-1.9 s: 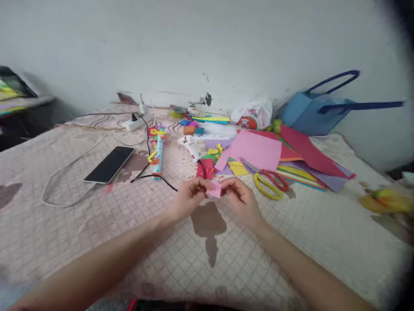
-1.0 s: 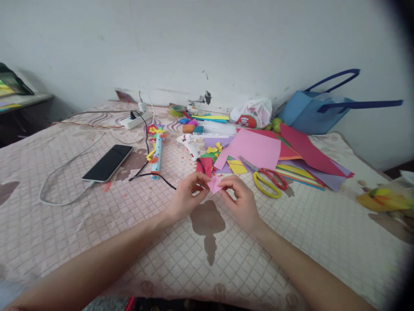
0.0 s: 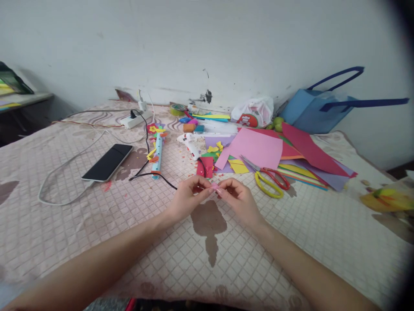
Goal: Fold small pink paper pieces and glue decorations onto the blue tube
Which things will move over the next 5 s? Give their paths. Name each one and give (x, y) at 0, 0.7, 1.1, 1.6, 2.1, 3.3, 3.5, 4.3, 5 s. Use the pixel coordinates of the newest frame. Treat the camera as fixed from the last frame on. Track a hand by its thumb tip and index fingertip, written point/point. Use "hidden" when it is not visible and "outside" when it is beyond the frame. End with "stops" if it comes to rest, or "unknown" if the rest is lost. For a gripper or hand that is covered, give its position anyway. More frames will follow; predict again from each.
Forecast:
left hand: (214, 190)/(211, 191) (216, 192)/(211, 187) (215, 192)/(212, 185) (215, 191)/(212, 186) (217, 195)/(212, 197) (216, 192)/(210, 197) (214, 187)/(209, 193) (213, 189)/(206, 188) (219, 185)/(217, 184)
right hand: (219, 190)/(220, 191) (214, 193)/(218, 197) (214, 195)/(219, 201) (214, 196)/(217, 201) (216, 192)/(220, 199) (215, 191)/(218, 196) (215, 189)/(218, 195) (220, 191)/(216, 192) (221, 186)/(221, 184)

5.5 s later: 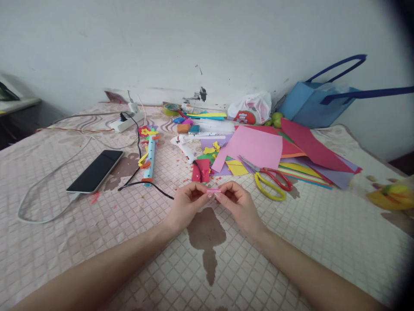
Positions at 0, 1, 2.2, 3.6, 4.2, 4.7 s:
small pink paper square: (213, 192) (211, 192) (212, 194) (212, 201) (213, 201) (216, 208)
left hand: (214, 195)/(211, 195) (213, 194)/(206, 187) (212, 193)/(207, 188) (216, 200)/(211, 205) (216, 203)/(213, 209) (219, 211)/(211, 217)
right hand: (217, 194)/(220, 196) (215, 195)/(217, 193) (215, 194)/(217, 200) (214, 204)/(221, 210) stops

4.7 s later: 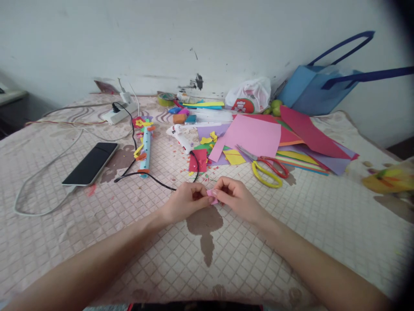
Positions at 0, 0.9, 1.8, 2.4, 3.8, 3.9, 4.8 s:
small pink paper square: (212, 196) (212, 195) (211, 196) (211, 188) (208, 187) stops
left hand: (215, 199)/(208, 205) (216, 206)/(211, 206) (211, 191)/(207, 196) (213, 188)/(208, 187) (203, 192)/(207, 186) (203, 192)/(208, 186) (210, 188)/(207, 187)
right hand: (211, 191)/(216, 197) (213, 190)/(217, 194) (211, 193)/(216, 198) (212, 191)/(217, 197) (219, 190)/(213, 187) stops

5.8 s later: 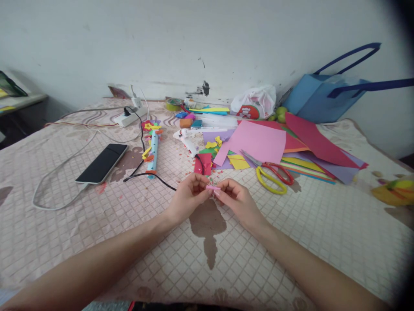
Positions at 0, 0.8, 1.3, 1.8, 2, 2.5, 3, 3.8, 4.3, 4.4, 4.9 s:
small pink paper square: (213, 188) (213, 189) (212, 189) (212, 189) (214, 191) (214, 193) (216, 203) (216, 196) stops
left hand: (214, 191)/(209, 184) (214, 191)/(209, 185) (215, 191)/(212, 185) (216, 189)/(212, 195) (216, 191)/(211, 195) (217, 191)/(213, 196) (218, 198)/(212, 204) (220, 195)/(215, 201) (220, 199)/(212, 204) stops
right hand: (216, 191)/(216, 192) (217, 190)/(219, 197) (217, 190)/(220, 198) (215, 191)/(219, 198) (223, 184)/(219, 198) (216, 193)/(221, 200) (216, 200)/(219, 204) (217, 195)/(222, 201) stops

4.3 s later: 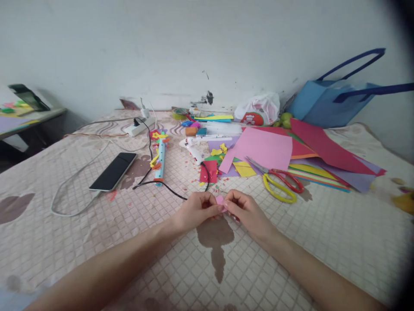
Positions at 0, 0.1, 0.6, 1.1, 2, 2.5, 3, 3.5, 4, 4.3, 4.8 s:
small pink paper square: (221, 203) (220, 202) (221, 201) (219, 203) (220, 195) (220, 193) (223, 197) (226, 204) (225, 209) (223, 208) (222, 202)
left hand: (226, 208)/(218, 213) (226, 208)/(218, 212) (228, 210)/(219, 211) (222, 199)/(217, 204) (217, 191)/(217, 199) (222, 200)/(217, 202) (223, 203)/(218, 204) (222, 200)/(221, 200) (223, 205)/(221, 196) (221, 205)/(218, 195) (221, 202)/(218, 193)
right hand: (223, 202)/(228, 210) (223, 202)/(228, 209) (224, 200)/(227, 208) (222, 200)/(225, 209) (220, 197)/(226, 201) (224, 192)/(225, 200) (225, 200)/(224, 200) (230, 202)/(226, 202) (231, 205)/(223, 205) (231, 196)/(227, 197) (228, 200)/(228, 198)

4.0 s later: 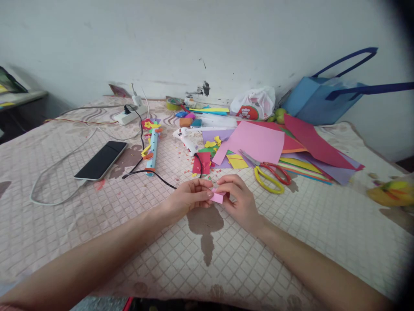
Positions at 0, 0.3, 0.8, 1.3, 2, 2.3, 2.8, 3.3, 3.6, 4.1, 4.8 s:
small pink paper square: (217, 198) (215, 197) (214, 192) (213, 188) (212, 186) (210, 187) (211, 187) (210, 187) (211, 188) (210, 189) (208, 191)
left hand: (214, 194)/(212, 186) (213, 194)/(210, 185) (212, 191)/(210, 183) (213, 190)/(204, 186) (212, 190)/(209, 181) (212, 188)/(208, 181) (211, 187)/(207, 181) (211, 187)/(206, 181) (211, 186)/(208, 185) stops
right hand: (222, 194)/(215, 194) (222, 186)/(219, 187) (220, 189)/(220, 188) (219, 191)/(220, 187) (219, 191)/(219, 187) (219, 190)/(215, 187) (218, 191)/(215, 187) (218, 190)/(215, 189) (219, 190)/(215, 190) (220, 191)/(215, 192) (219, 193)/(211, 194)

